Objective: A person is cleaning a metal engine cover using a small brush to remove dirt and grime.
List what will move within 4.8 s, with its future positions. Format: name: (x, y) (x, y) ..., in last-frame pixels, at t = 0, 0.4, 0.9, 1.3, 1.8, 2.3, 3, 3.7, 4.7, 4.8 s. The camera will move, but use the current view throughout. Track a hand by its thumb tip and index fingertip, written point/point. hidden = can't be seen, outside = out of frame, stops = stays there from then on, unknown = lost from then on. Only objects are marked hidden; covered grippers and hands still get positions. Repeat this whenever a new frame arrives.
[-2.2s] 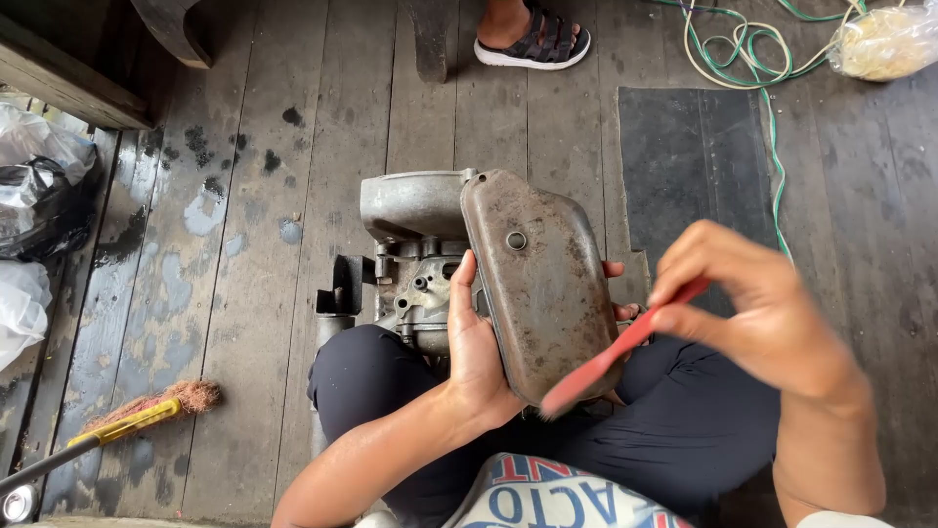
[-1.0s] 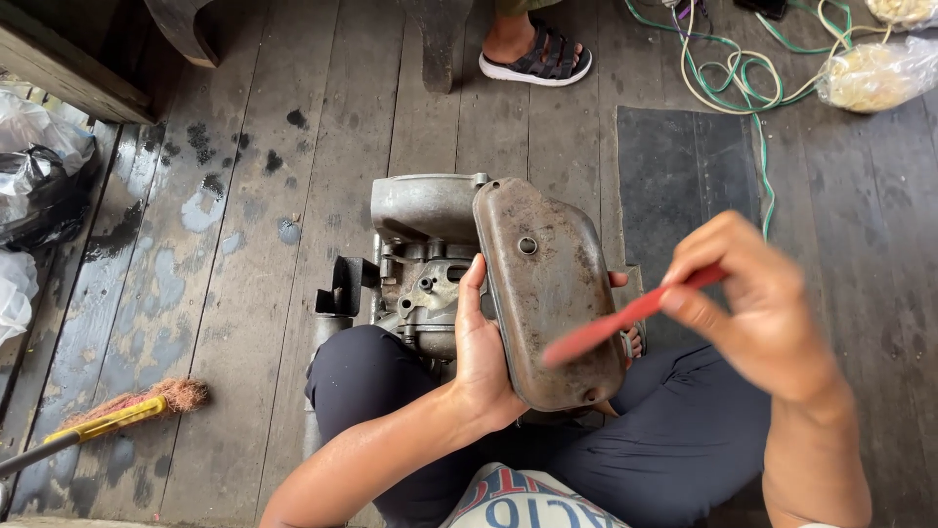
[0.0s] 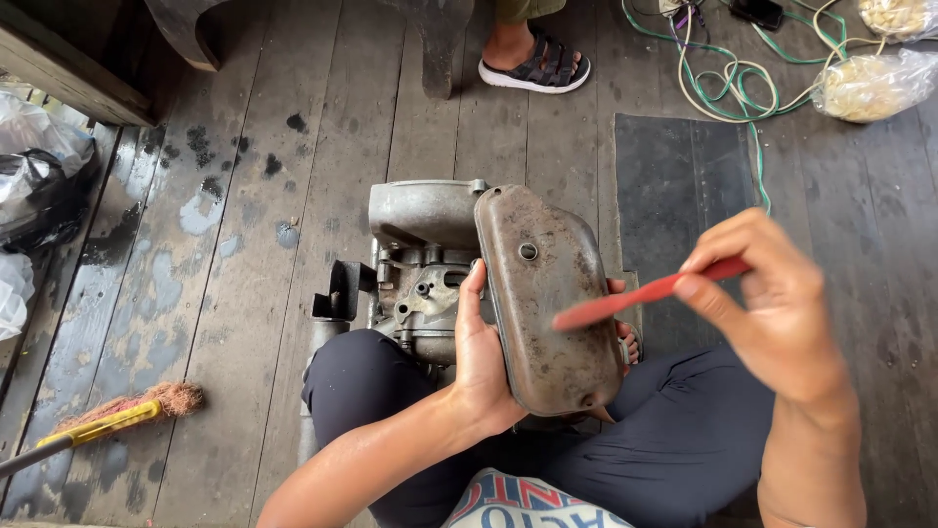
small red brush: (654, 290) (644, 308) (616, 347) (626, 314) (666, 262) (616, 347) (631, 327) (634, 322) (646, 299) (639, 308)
left hand: (483, 262)/(593, 264) (481, 261)/(588, 253) (483, 259)/(595, 257) (491, 259)/(606, 260) (491, 259)/(596, 262) (488, 261)/(598, 263) (494, 267)/(601, 271) (493, 267)/(606, 274) (490, 269)/(609, 288) (491, 269)/(607, 284)
right hand: (676, 286)/(691, 273) (665, 304)/(679, 291) (636, 337)/(644, 319) (647, 306)/(658, 294) (692, 261)/(706, 252) (638, 340)/(646, 325) (655, 320)/(667, 308) (659, 315)/(670, 306) (674, 294)/(685, 283) (665, 305)/(676, 295)

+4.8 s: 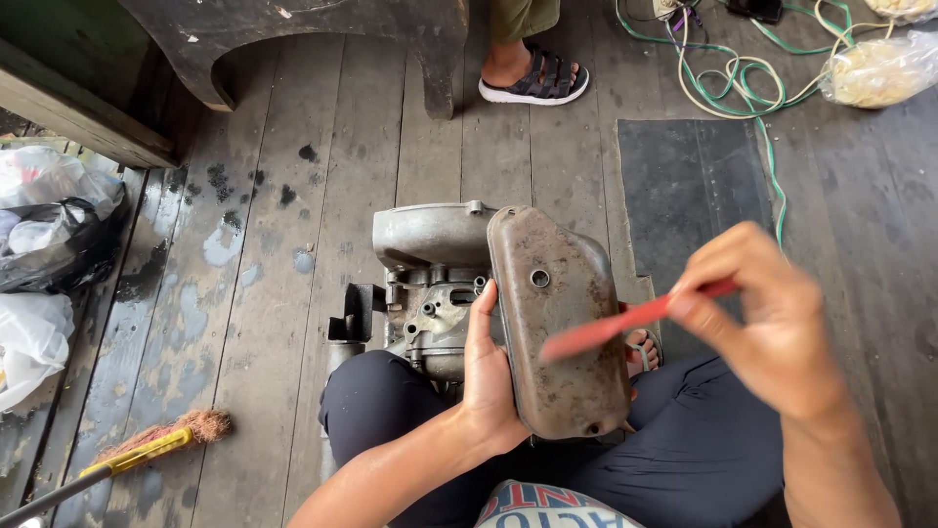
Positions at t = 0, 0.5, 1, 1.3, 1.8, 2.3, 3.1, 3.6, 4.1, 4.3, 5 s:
small red brush: (645, 314) (618, 367) (678, 286) (651, 314) (639, 328) (620, 358) (661, 298) (622, 355) (630, 360) (630, 348) (640, 332)
left hand: (495, 282)/(612, 291) (495, 281)/(600, 282) (495, 278)/(608, 290) (491, 282)/(602, 285) (485, 283)/(597, 282) (491, 284)/(600, 283) (491, 284)/(575, 290) (489, 286)/(592, 284) (492, 283)/(604, 285) stops
right hand: (672, 309)/(682, 299) (643, 357)/(647, 345) (704, 282)/(719, 274) (670, 314)/(686, 296) (660, 325)/(676, 310) (640, 352)/(652, 335) (684, 296)/(696, 282) (645, 350)/(655, 335) (649, 351)/(655, 337) (650, 343)/(659, 328) (658, 330)/(672, 313)

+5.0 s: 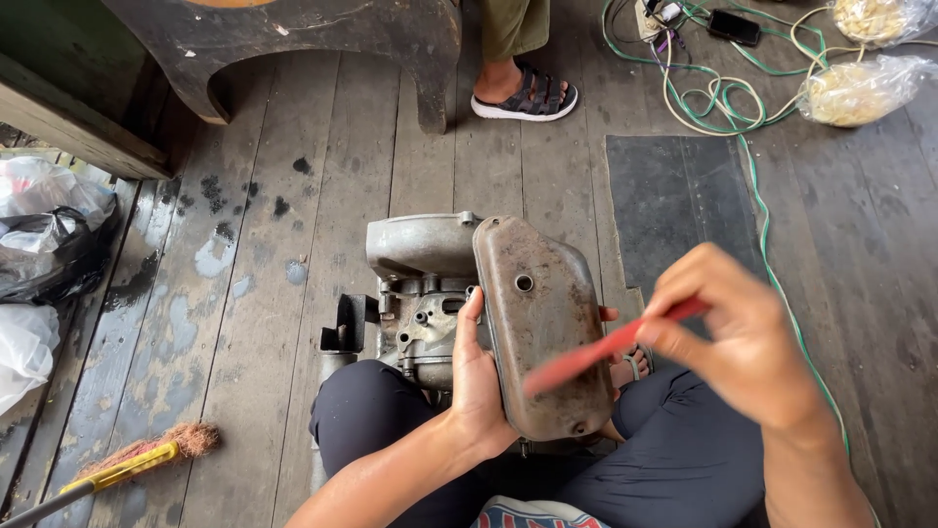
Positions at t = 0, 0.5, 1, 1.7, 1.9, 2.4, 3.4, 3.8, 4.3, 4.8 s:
rusty metal engine cover: (544, 327) (546, 324) (539, 324) (542, 322) (544, 320) (545, 324) (557, 328) (558, 331) (560, 336) (575, 352)
small red brush: (623, 339) (618, 349) (639, 318) (628, 327) (644, 301) (621, 326) (661, 268) (653, 294) (662, 310) (706, 323)
left hand: (481, 290)/(590, 291) (483, 286)/(595, 299) (475, 286)/(580, 284) (478, 285)/(581, 285) (480, 284)/(590, 290) (484, 287)/(593, 290) (494, 286)/(604, 296) (497, 290)/(599, 296) (497, 294)/(598, 305) (512, 304)/(635, 319)
right hand: (640, 337)/(653, 320) (639, 344)/(650, 326) (664, 315)/(677, 302) (653, 323)/(664, 310) (663, 309)/(675, 296) (642, 324)/(657, 311) (684, 267)/(701, 259) (679, 291)/(694, 283) (683, 308)/(707, 292) (746, 303)/(768, 295)

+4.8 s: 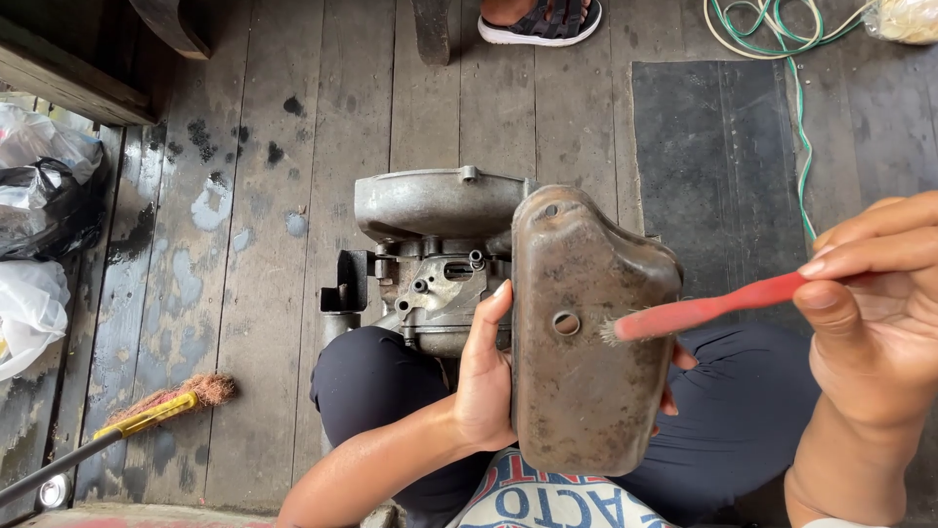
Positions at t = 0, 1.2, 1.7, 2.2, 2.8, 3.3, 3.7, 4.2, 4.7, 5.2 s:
rusty metal engine cover: (589, 334) (586, 340) (583, 339) (588, 325) (596, 329) (584, 327) (591, 318) (619, 366) (605, 346) (588, 316)
small red brush: (744, 298) (734, 391) (736, 375) (739, 359) (695, 398) (757, 308) (675, 400) (769, 371) (754, 320) (745, 240)
left hand: (517, 281)/(660, 295) (498, 307)/(614, 295) (489, 307)/(595, 302) (495, 292)/(598, 301) (513, 299)/(617, 296) (512, 278)/(639, 283) (518, 284)/(625, 292) (572, 342)/(641, 346) (558, 320)/(629, 322) (569, 314)/(547, 217)
right hand: (798, 277)/(826, 267) (811, 413)/(831, 378) unknown

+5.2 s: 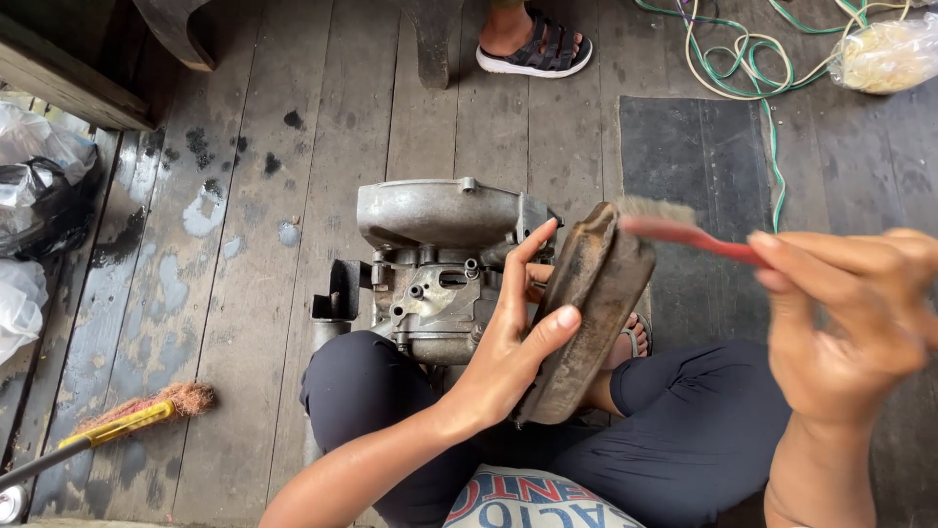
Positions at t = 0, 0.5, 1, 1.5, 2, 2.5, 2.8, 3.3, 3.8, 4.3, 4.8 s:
rusty metal engine cover: (586, 314) (551, 291) (538, 281) (549, 286) (549, 285) (550, 286) (556, 289) (554, 296) (555, 296) (547, 296) (538, 292)
small red brush: (727, 249) (657, 297) (648, 313) (607, 370) (642, 329) (678, 295) (629, 350) (677, 295) (709, 262) (680, 304) (697, 286)
left hand: (571, 307)/(549, 224) (535, 271)/(552, 239) (529, 269)/(524, 223) (528, 263)/(530, 229) (517, 257)/(535, 233) (537, 268)/(535, 228) (540, 267)/(539, 233) (541, 274)/(557, 237) (543, 272)/(552, 238) (536, 271)/(551, 243) (526, 272)/(546, 238)
right hand: (755, 259)/(760, 251) (697, 293)/(669, 288) (677, 317)/(676, 315) (643, 360)/(636, 353) (672, 331)/(672, 320) (699, 301)/(705, 286) (661, 341)/(659, 329) (702, 301)/(711, 289) (722, 274)/(738, 267) (706, 299)/(717, 299) (718, 287)/(736, 283)

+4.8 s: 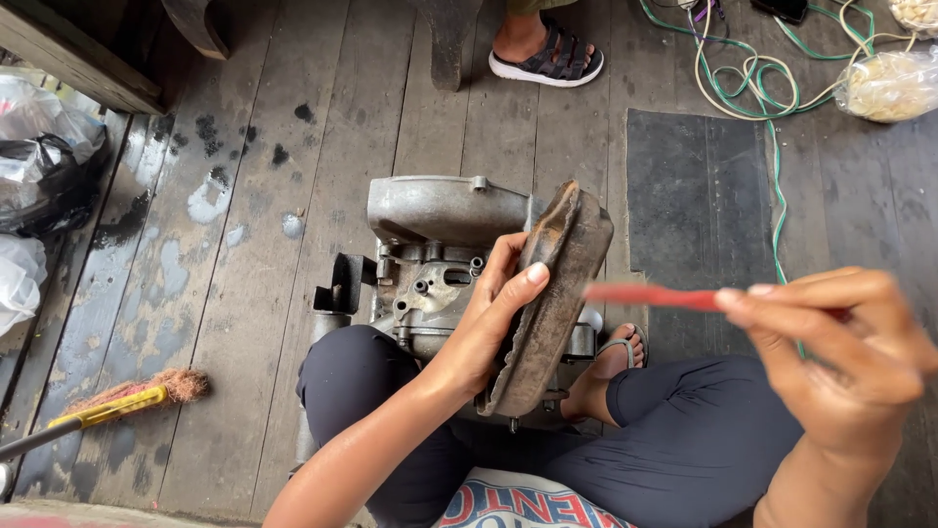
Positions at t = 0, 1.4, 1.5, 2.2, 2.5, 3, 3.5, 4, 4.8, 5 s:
rusty metal engine cover: (548, 299) (560, 312) (559, 312) (556, 309) (561, 308) stops
small red brush: (706, 301) (727, 290) (678, 327) (710, 299) (705, 302) (733, 284) (710, 306) (676, 338) (733, 309) (713, 322)
left hand: (539, 278)/(556, 246) (559, 297)/(558, 251) (558, 296)/(562, 249) (551, 288)/(557, 249) (557, 296)/(554, 243) (561, 299)/(558, 247) (557, 296)/(559, 251) (553, 297)/(558, 250) (561, 307)/(565, 253) (559, 302)/(564, 254)
right hand: (727, 303)/(746, 299) (734, 296)/(751, 290) (704, 322)/(715, 318) (729, 306)/(745, 294) (722, 312)/(735, 297) (744, 292)/(756, 275) (731, 313)/(740, 294) (704, 342)/(701, 324) (750, 307)/(771, 308) (728, 324)/(750, 319)

